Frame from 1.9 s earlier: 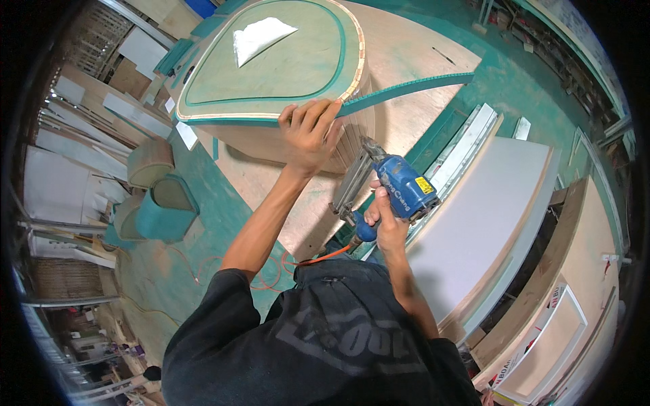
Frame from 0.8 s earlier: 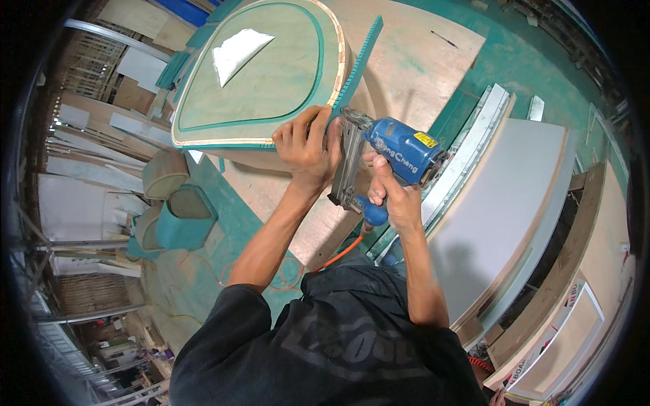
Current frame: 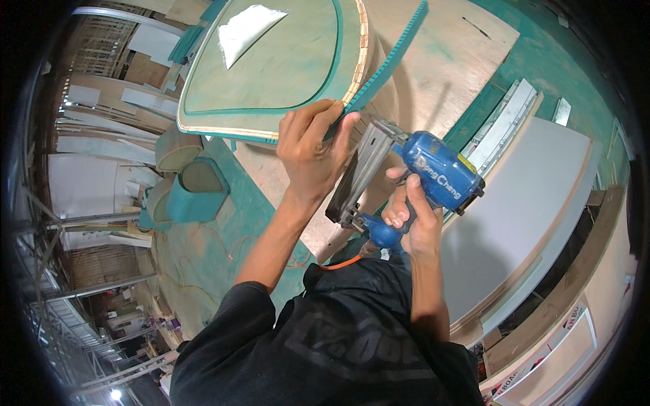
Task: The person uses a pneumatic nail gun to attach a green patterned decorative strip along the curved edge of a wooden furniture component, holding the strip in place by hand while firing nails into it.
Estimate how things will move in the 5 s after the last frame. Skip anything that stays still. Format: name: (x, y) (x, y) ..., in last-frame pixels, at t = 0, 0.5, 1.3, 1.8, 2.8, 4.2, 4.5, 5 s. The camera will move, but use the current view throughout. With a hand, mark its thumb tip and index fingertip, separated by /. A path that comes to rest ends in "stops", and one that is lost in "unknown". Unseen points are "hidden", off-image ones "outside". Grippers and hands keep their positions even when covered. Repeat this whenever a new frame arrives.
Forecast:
blue pneumatic nail gun: (421, 173) (403, 203) (390, 202) (393, 200) (385, 201) (405, 184) (430, 187) (428, 171)
green notched decorative strip: (364, 93) (343, 115) (363, 110) (363, 119) (356, 119) (351, 122) (348, 118) (348, 114)
orange air hose: (341, 265) (337, 283) (291, 273) (285, 257) (280, 274) (308, 264) (325, 271) (343, 289)
left hand: (352, 117)/(342, 109) (365, 79)/(391, 78) (370, 98)/(373, 93) (376, 100)/(372, 93) (368, 99)/(369, 92) (363, 101)/(368, 96) (355, 99)/(368, 94) (359, 85)/(365, 81)
right hand: (413, 175)/(394, 175) (391, 208)/(376, 204) (392, 201)/(362, 192) (395, 204)/(364, 193) (391, 203)/(360, 197) (403, 183)/(374, 185) (438, 187)/(404, 187) (435, 172)/(403, 180)

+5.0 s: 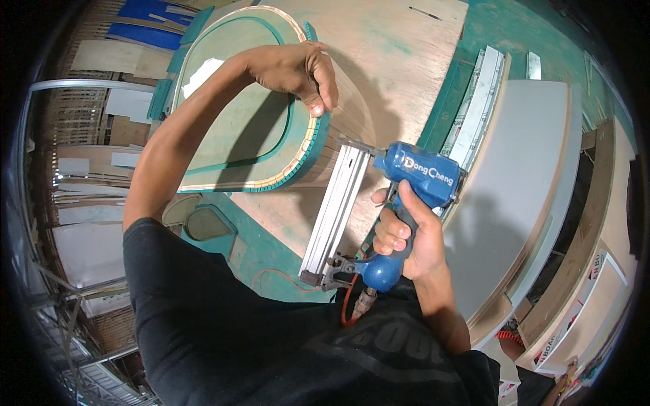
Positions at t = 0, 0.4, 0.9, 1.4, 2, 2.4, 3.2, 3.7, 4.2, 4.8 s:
blue pneumatic nail gun: (401, 183) (398, 170) (395, 172) (423, 160) (408, 148) (404, 142) (405, 138) (405, 136) (413, 130) (409, 108)
orange air hose: (345, 310) (350, 298) (343, 288) (354, 281) (367, 268) (374, 264) (385, 258) (388, 250) (389, 256) (381, 234)
left hand: (317, 118)/(323, 111) (315, 123)/(322, 115) (321, 124)/(327, 115) (321, 120)/(327, 113) (325, 110)/(326, 110) (317, 109)/(323, 110) (318, 115)/(320, 113) (325, 114)/(322, 111) (311, 110)/(314, 108) (312, 84)/(324, 89)
right hand: (408, 182)/(379, 198) (402, 171)/(377, 188) (398, 171)/(374, 190) (427, 159)/(399, 171) (411, 150)/(387, 165) (408, 142)/(382, 159) (405, 139)/(382, 161) (404, 141)/(383, 160) (415, 128)/(396, 148) (411, 111)/(392, 129)

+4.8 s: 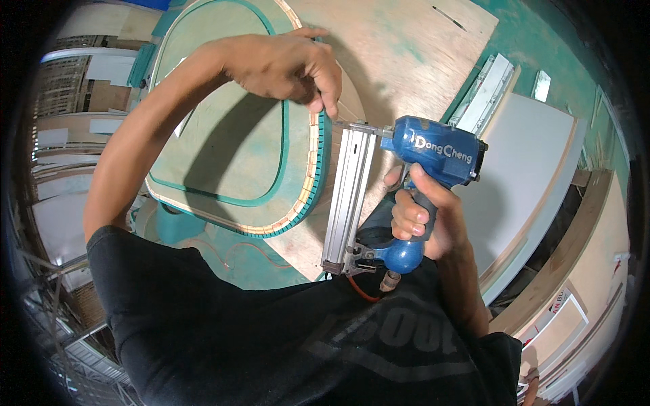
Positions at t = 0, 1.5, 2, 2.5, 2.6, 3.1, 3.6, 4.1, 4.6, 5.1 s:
blue pneumatic nail gun: (414, 160) (408, 162) (407, 161) (435, 133) (432, 127) (408, 109) (401, 115) (401, 116) (411, 108) (418, 58)
green notched decorative strip: (317, 185) (318, 174) (316, 178) (313, 172) (313, 172) (314, 99) (314, 95) (318, 89) (321, 85) (316, 33)
orange air hose: (361, 292) (380, 290) (385, 291) (391, 270) (393, 264) (411, 243) (418, 232) (420, 228) (407, 232) (425, 189)
left hand: (306, 106)/(320, 113) (315, 108)/(324, 108) (302, 109)/(316, 110) (322, 102)/(310, 84) (324, 116)/(313, 84) (317, 117)/(302, 96) (315, 115)/(296, 107) (318, 113)/(278, 108) (317, 115)/(277, 104) (328, 95)/(304, 64)
right hand: (416, 165)/(390, 179) (409, 171)/(385, 189) (408, 168)/(387, 190) (435, 134)/(414, 152) (431, 128)/(412, 146) (408, 115)/(396, 135) (400, 120)/(387, 142) (399, 123)/(386, 143) (409, 110)/(391, 129) (417, 59)/(405, 77)

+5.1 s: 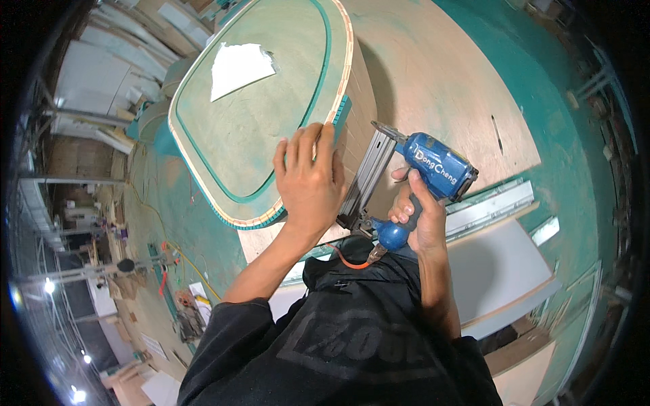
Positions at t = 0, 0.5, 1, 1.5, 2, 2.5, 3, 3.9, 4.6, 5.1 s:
blue pneumatic nail gun: (418, 171) (408, 139) (401, 137) (402, 138) (402, 147) (409, 156) (412, 143) (402, 156) stops
green notched decorative strip: (337, 122) (290, 197) (289, 199) (289, 200) (290, 202) (297, 189) stops
orange air hose: (348, 264) (397, 238) (404, 221) (395, 220) (396, 212) (403, 238) (397, 239) (385, 225) (381, 227) (379, 228)
left hand: (332, 155)/(328, 123) (334, 129)/(328, 109) (332, 133)/(329, 109) (329, 132)/(330, 110) (331, 136)/(335, 110) (324, 143)/(308, 121) (287, 207)/(256, 202) stops
right hand: (416, 172)/(398, 177) (403, 143)/(388, 154) (395, 144)/(382, 154) (393, 146)/(381, 155) (388, 158)/(385, 169) (397, 167)/(389, 169) (403, 152)/(391, 158) (388, 166)/(377, 166) stops

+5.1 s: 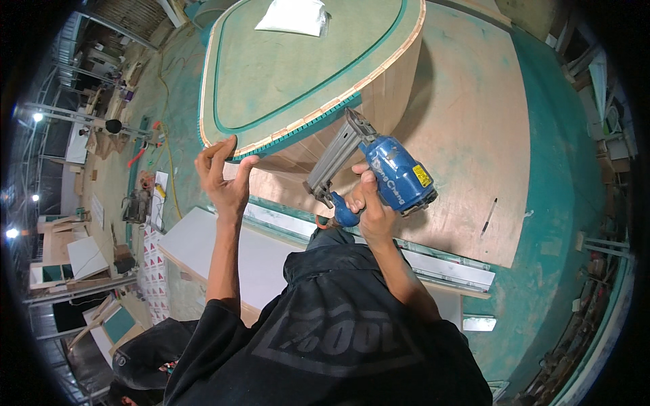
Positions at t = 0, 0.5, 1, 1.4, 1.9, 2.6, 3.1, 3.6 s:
blue pneumatic nail gun: (386, 175) (382, 176) (377, 187) (374, 186) (364, 185) (365, 187) (382, 195) (367, 184)
orange air hose: (320, 223) (318, 225) (318, 232) (315, 232) (318, 225) (317, 225) (323, 239) (322, 226)
right hand: (365, 175)/(356, 170) (363, 176)/(354, 171) (356, 187)/(349, 180) (358, 184)/(349, 177) (344, 188)/(338, 176) (341, 189)/(339, 190) (363, 194)/(359, 182) (345, 182)/(343, 171)

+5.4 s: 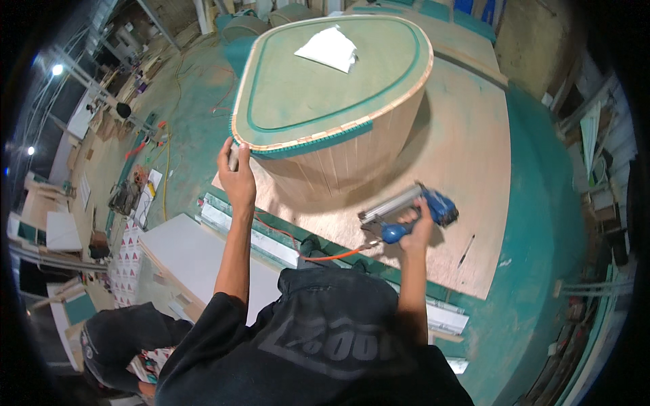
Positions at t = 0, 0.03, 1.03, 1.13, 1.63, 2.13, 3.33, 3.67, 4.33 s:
blue pneumatic nail gun: (418, 211) (420, 214) (428, 233) (427, 232) (420, 230) stops
green notched decorative strip: (284, 152) (284, 152) (284, 152) (284, 152) (284, 152) (281, 162) (245, 148) (235, 140) (235, 140)
curved wooden furniture component: (330, 89) (330, 89) (330, 89) (330, 89) (330, 89) (329, 84) (319, 78) (328, 92) (328, 92)
orange air hose: (333, 257) (337, 256) (343, 254) (341, 255) (345, 250) stops
left hand: (248, 143)/(240, 137) (243, 142)/(235, 138) (237, 126)/(235, 123) (237, 126)/(234, 123) (241, 120)/(237, 112) (246, 132)/(237, 126) (256, 118)/(254, 106) (267, 83)/(255, 71) (288, 30)/(295, 34)
right hand: (424, 199)/(416, 203) (429, 201)/(421, 206) (437, 228)/(426, 240) (433, 228)/(426, 244) (434, 194)/(421, 218) (426, 64)/(433, 84) (452, 92)/(459, 93) (365, 200)/(380, 199) (288, 172)/(331, 180)

